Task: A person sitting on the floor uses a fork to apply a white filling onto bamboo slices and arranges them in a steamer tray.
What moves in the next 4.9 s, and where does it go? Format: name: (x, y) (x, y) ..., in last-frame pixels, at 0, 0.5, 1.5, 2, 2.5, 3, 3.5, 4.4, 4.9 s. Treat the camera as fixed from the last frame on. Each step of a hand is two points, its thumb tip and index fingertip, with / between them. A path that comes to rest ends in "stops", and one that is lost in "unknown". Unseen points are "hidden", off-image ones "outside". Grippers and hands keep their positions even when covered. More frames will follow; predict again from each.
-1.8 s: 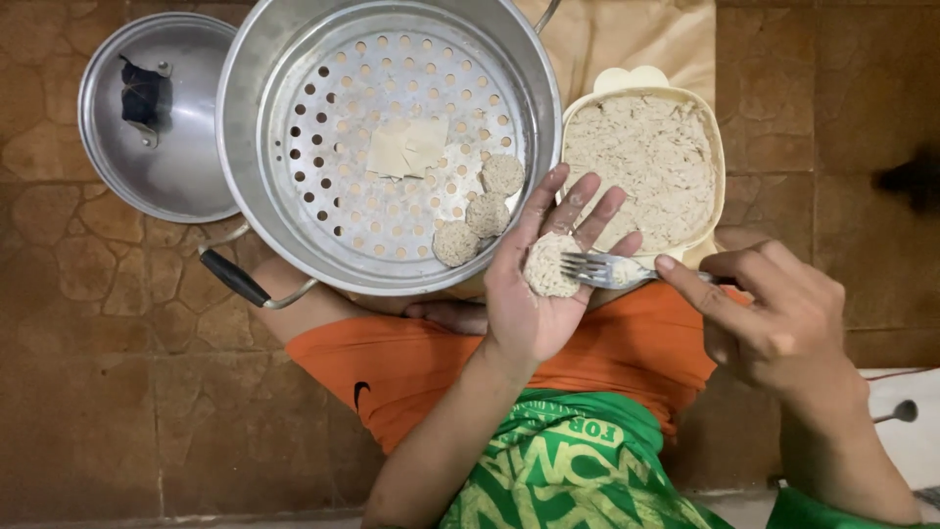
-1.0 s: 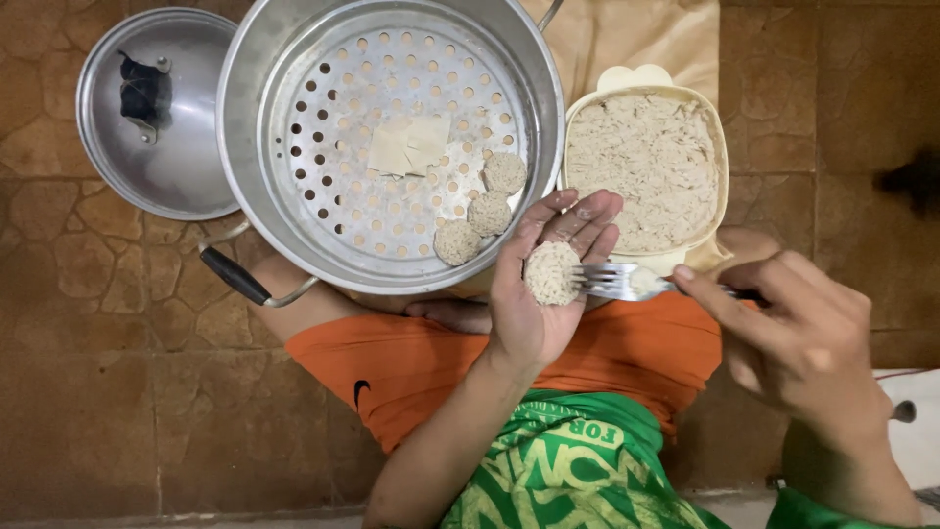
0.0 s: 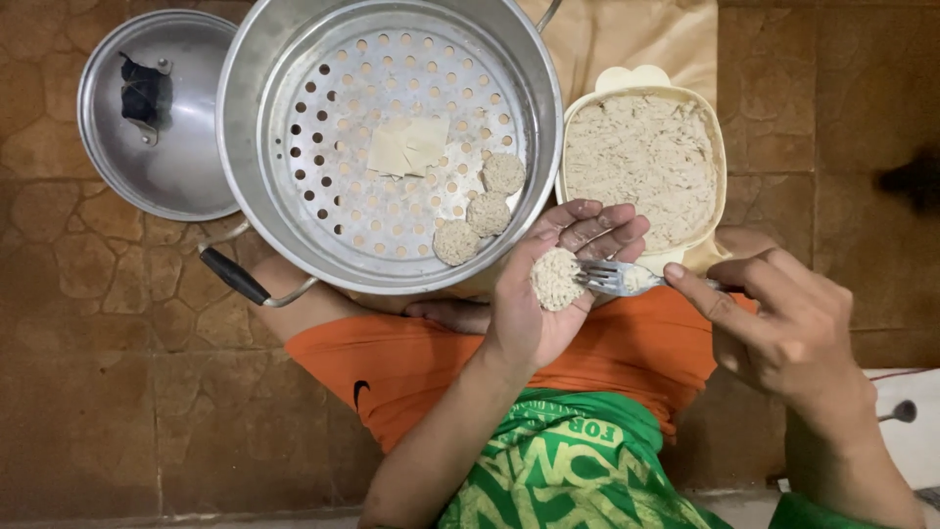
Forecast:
metal fork: (661, 279) (660, 274) (625, 282) (661, 267) (662, 279) (652, 275) (666, 266) (643, 279) (669, 277)
round bamboo slice with white filling: (558, 279) (560, 278) (562, 276) (566, 262) (556, 261) (558, 259) (562, 255) (565, 263) (563, 263)
left hand: (554, 233)/(595, 206) (558, 234)/(595, 205) (556, 238)/(587, 207) (547, 237)/(584, 181) (540, 218)/(576, 197) (543, 217)/(576, 202) (544, 238)/(581, 185) (549, 222)/(582, 207) (540, 219)/(581, 203)
right hand: (721, 291)/(671, 268) (722, 290)/(673, 262) (689, 306)/(641, 268) (717, 290)/(676, 257) (718, 306)/(674, 272) (699, 296)/(661, 267) (727, 293)/(685, 252) (708, 307)/(659, 269) (721, 301)/(681, 271)

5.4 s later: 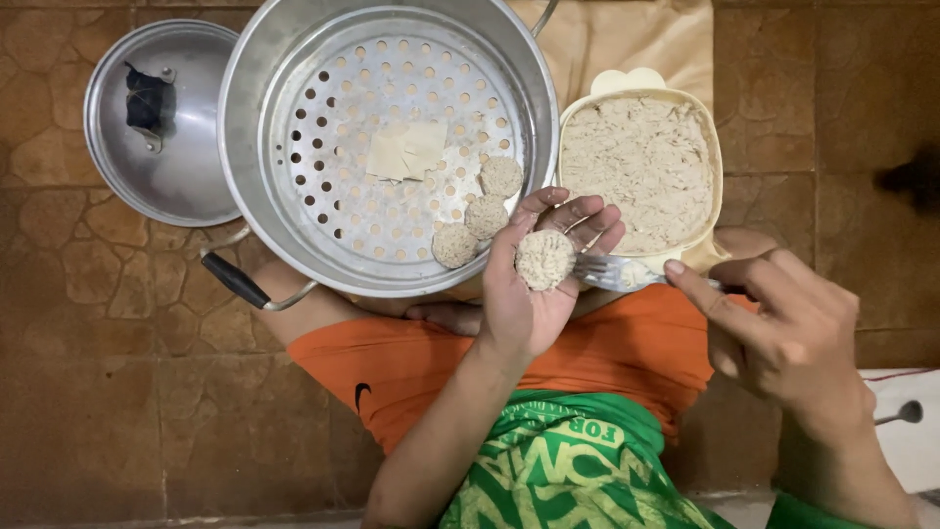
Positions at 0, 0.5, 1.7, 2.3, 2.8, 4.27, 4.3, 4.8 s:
metal fork: (658, 276) (664, 275) (700, 169) (664, 108) (656, 113) (635, 136) stops
round bamboo slice with white filling: (545, 259) (551, 259) (538, 262) (508, 233) stops
left hand: (527, 218)/(561, 194) (531, 214)/(565, 203) (516, 225)/(554, 213) (489, 197)/(521, 180) stops
right hand: (722, 293)/(672, 264) (726, 300)/(679, 266) (748, 160)/(765, 184) (674, 99)/(711, 97) (679, 113)/(699, 111) (638, 129)/(674, 139) (638, 130)/(672, 141) (638, 127)/(675, 148)

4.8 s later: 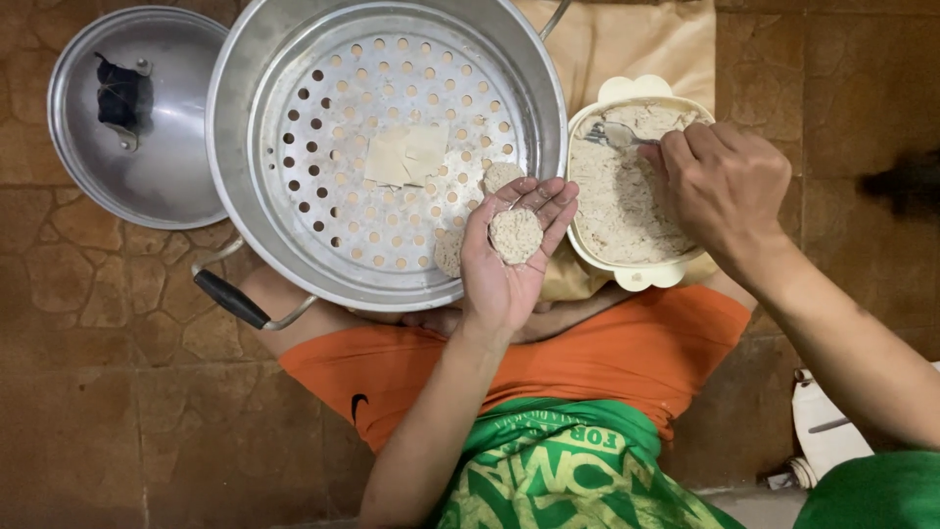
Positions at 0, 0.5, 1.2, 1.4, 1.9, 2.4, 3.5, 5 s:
metal fork: (649, 141) (657, 127) (647, 138) (670, 143) (618, 254) (644, 249) (648, 263) (675, 277)
round bamboo slice with white filling: (515, 235) (515, 231) (515, 230) (518, 229) (545, 256) (559, 263) (553, 269) (568, 280)
left hand: (498, 200)/(530, 183) (495, 195)/(529, 179) (494, 193)/(528, 174) (496, 193)/(533, 172) (525, 216)/(574, 192) (543, 224)/(581, 201) (536, 221)/(578, 214) (553, 232)/(609, 222)
right hand: (648, 133)/(684, 154) (670, 124)/(693, 126) (656, 137)/(685, 127) (685, 140)/(708, 156) (664, 276)/(620, 239) (685, 259)/(646, 236) (699, 270)/(664, 256) (743, 291)/(699, 269)

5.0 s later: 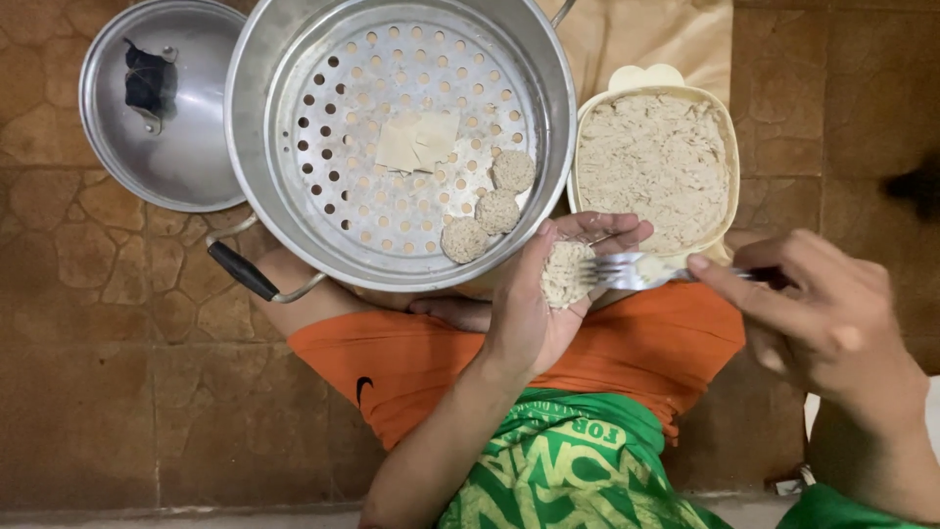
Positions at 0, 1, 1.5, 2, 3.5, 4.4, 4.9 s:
metal fork: (679, 273) (641, 275) (668, 282) (675, 283) (660, 291) (641, 279) (647, 272)
right hand: (749, 290)/(702, 266) (715, 292)/(658, 264) (740, 281)/(689, 271) (748, 288)/(695, 273) (733, 290)/(681, 280) (711, 296)/(655, 266) (717, 284)/(664, 256)

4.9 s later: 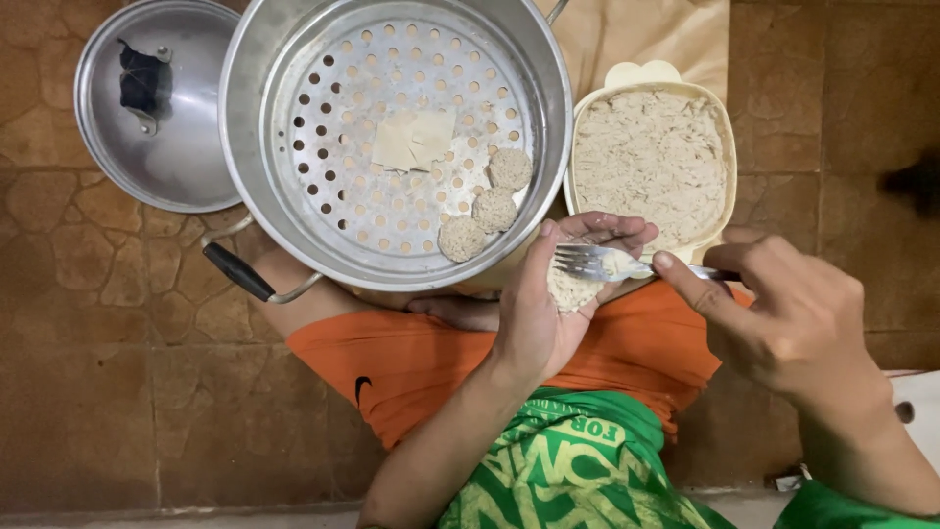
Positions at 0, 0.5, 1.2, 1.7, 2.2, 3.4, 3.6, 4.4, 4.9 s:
metal fork: (646, 269) (665, 281) (650, 281) (641, 284) (657, 270) (668, 268) (662, 268) (661, 288) (671, 282)
round bamboo slice with white filling: (574, 278) (571, 273) (576, 280) (578, 281) (571, 280) (559, 268) stops
left hand: (551, 221)/(613, 217) (550, 222)/(609, 215) (549, 219)/(620, 219) (554, 221)/(619, 221) (552, 230)/(613, 218) (538, 238)/(561, 176) (528, 251)/(574, 183) (537, 228)/(571, 202) (526, 227)/(576, 201)
right hand: (718, 281)/(664, 253) (734, 276)/(685, 274) (714, 292)/(665, 266) (710, 304)/(659, 275) (733, 273)/(676, 260) (744, 286)/(683, 261) (734, 277)/(678, 257) (725, 298)/(677, 275) (733, 298)/(689, 269)

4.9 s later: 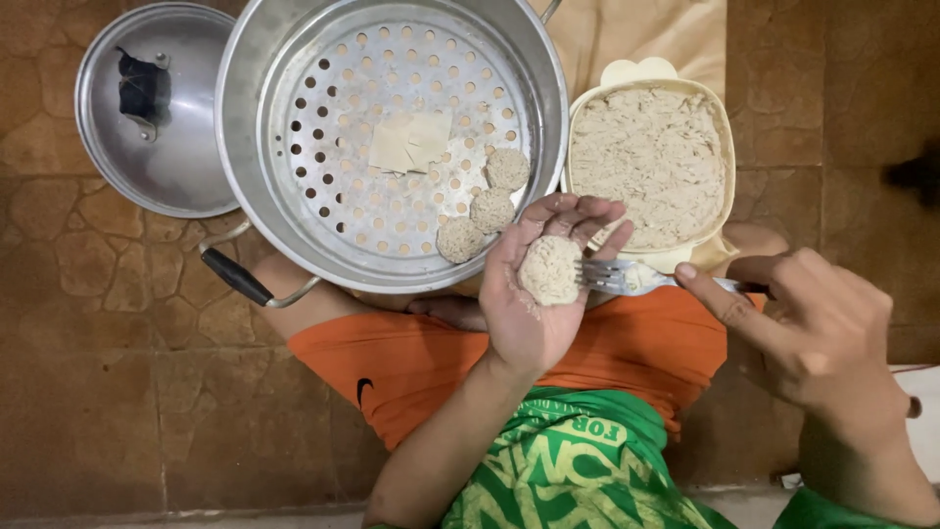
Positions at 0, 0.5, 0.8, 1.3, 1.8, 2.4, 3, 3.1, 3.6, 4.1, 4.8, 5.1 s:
metal fork: (670, 281) (670, 284) (652, 286) (636, 283) (623, 286) (664, 275) (674, 282) (670, 282) (667, 280) (676, 270) (676, 285) (660, 282)
left hand: (523, 226)/(573, 200) (537, 231)/(578, 205) (551, 235)/(594, 211) (551, 234)/(597, 211) (546, 236)/(594, 214) (531, 244)/(586, 193) (543, 233)/(574, 206) (544, 233)/(578, 208) (537, 229)/(565, 209) (512, 217)/(577, 194) (539, 231)/(581, 210) (544, 231)/(584, 210)
right hand: (732, 296)/(687, 267) (740, 302)/(693, 273) (709, 298)/(670, 272) (703, 298)/(653, 271) (693, 300)/(641, 274) (737, 275)/(682, 265) (739, 283)/(699, 270) (737, 292)/(691, 267) (727, 293)/(687, 269) (743, 271)/(694, 257) (738, 296)/(695, 270) (732, 288)/(681, 268)

